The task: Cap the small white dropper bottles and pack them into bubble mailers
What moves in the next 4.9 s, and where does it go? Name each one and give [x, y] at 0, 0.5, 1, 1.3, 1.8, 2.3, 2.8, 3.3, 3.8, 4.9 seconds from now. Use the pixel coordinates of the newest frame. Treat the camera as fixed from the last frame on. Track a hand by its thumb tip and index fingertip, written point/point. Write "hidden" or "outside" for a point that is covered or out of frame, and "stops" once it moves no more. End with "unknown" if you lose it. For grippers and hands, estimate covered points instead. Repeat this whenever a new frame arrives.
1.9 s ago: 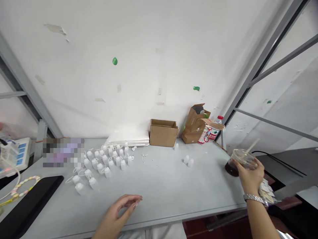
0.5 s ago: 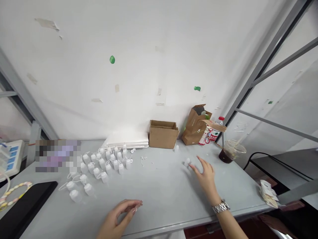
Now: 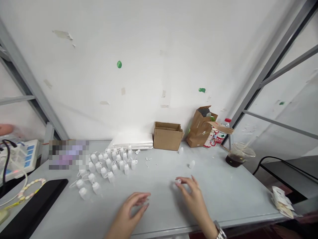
small white dropper bottle: [178, 183] [133, 194] [133, 197] [140, 188] [176, 187] [172, 192] [157, 188] [153, 191] [158, 191] [157, 196]
thin white cap tether: hidden [153, 166] [150, 163] [158, 172] [157, 176] [155, 170] [140, 185] [143, 185] [153, 179] [155, 179]
left hand: [147, 205]/[150, 195] [140, 196]/[139, 189] [137, 198]/[140, 191] [144, 192]/[143, 183] [157, 185]/[159, 174] [157, 171]/[161, 172] [148, 182]/[147, 179] [152, 184]/[151, 181] [156, 188]/[159, 182] [156, 189]/[160, 185]
right hand: [177, 183]/[177, 181] [151, 167]/[147, 162] [153, 162]/[151, 165] [159, 171]/[156, 171] [174, 188]/[173, 186] [174, 191]/[172, 188] [156, 193]/[154, 188] [152, 198]/[150, 192] [156, 196]/[157, 191] [155, 199]/[154, 195]

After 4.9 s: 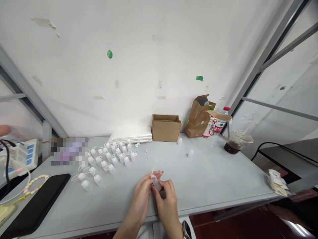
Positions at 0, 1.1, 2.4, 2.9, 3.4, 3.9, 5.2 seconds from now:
small white dropper bottle: [157, 184] [157, 180] [159, 183] [158, 184] [158, 182] [144, 182] [133, 200]
thin white cap tether: [154, 169] [151, 168] [155, 178] [152, 181] [158, 173] hidden [138, 186]
left hand: [155, 178]/[159, 174] [152, 178]/[158, 174] [158, 180]/[160, 170] [155, 181]/[160, 173] [153, 181]/[159, 173] [148, 183]/[150, 176] [136, 202]/[139, 194]
right hand: [155, 186]/[154, 183] [155, 186]/[153, 184] [157, 187]/[157, 184] [156, 187]/[156, 187] [155, 187]/[156, 185] [151, 192]/[146, 184] [136, 157]/[134, 156]

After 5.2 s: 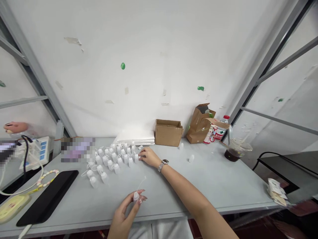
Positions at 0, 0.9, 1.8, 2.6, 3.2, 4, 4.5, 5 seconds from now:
small white dropper bottle: [136, 197] [142, 186] [148, 185] [148, 184] [146, 185] [146, 187] [149, 189] [151, 190]
thin white cap tether: [141, 184] hidden hidden hidden hidden [153, 173] [159, 178] [157, 180]
small white nozzle cap: [140, 150] [150, 183] [152, 181] [150, 181] [149, 180] [149, 180] [153, 184] [154, 185]
left hand: [140, 198]/[142, 193] [144, 185]/[147, 183] [146, 179]/[147, 178] [142, 179]/[144, 173] [145, 181]/[143, 170] [143, 179]/[146, 173] [146, 181]/[147, 173] [146, 183]/[145, 173]
right hand: [139, 159]/[137, 157] [152, 184]/[150, 183] [152, 182]/[150, 181] [150, 182]/[148, 181] [152, 178]/[150, 183] [157, 184]/[157, 173] [163, 171]/[162, 173] [161, 174]/[158, 177]

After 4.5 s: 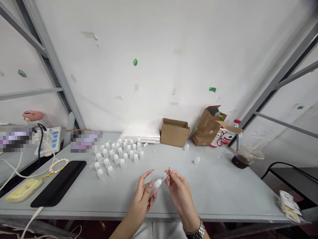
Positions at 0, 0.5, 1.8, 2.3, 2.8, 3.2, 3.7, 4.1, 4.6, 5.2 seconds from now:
small white dropper bottle: [155, 188] [156, 189] [156, 186] [156, 187] [156, 188] [154, 185] [139, 168] [130, 165] [138, 165] [143, 165]
small white dropper bottle: [197, 161] [197, 161] [197, 161] [197, 161] [197, 161] [197, 161] [197, 161] [197, 161] [197, 161] [183, 173]
small white nozzle cap: [159, 183] [160, 185] [160, 183] [160, 184] [160, 184] [157, 180] [142, 164] [133, 163] [143, 165] [147, 163]
left hand: [152, 179]/[152, 172] [152, 181]/[150, 171] [152, 181]/[149, 170] [152, 181]/[149, 171] [153, 182]/[149, 172] [149, 179]/[146, 170] [126, 181]/[128, 174] [120, 186]/[122, 179] [127, 181]/[129, 173] [139, 169]/[143, 168]
right hand: [170, 171]/[168, 173] [168, 174]/[164, 177] [167, 174]/[163, 176] [166, 175]/[164, 182] [165, 176]/[164, 188] [167, 173]/[162, 167] [136, 167]/[140, 169] [126, 168]/[129, 162] [190, 157]/[202, 153] [179, 171]/[182, 175]

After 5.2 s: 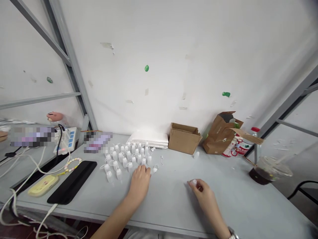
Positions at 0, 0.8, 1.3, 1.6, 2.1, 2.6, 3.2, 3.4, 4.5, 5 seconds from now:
small white dropper bottle: [151, 171] [96, 181] [100, 176] stops
small white dropper bottle: [194, 184] [167, 197] [166, 197] [167, 197] [171, 199] [173, 200] [175, 200] [174, 193] [167, 199] [166, 200]
small white nozzle cap: [155, 169] [97, 178] [99, 173] stops
thin white cap tether: [162, 159] [162, 159] [162, 159] [162, 159] [164, 154] [159, 166] [166, 159] [165, 178] [161, 186] [156, 195]
left hand: [146, 174]/[151, 174] [98, 182]/[96, 181] [96, 186]/[87, 177] [155, 181]/[159, 173] [168, 159]/[167, 154] [158, 167]/[163, 164] [165, 163]/[167, 161] [166, 180]/[169, 179] [163, 187]/[162, 189] [162, 191]/[166, 191]
right hand: [189, 180]/[192, 186] [162, 198]/[163, 200] [163, 200]/[165, 199] [164, 199]/[165, 197] [168, 202]/[169, 196] [169, 201]/[169, 199] [171, 202]/[170, 198] [170, 197]/[167, 198] [164, 201]/[161, 200] [163, 203]/[162, 203]

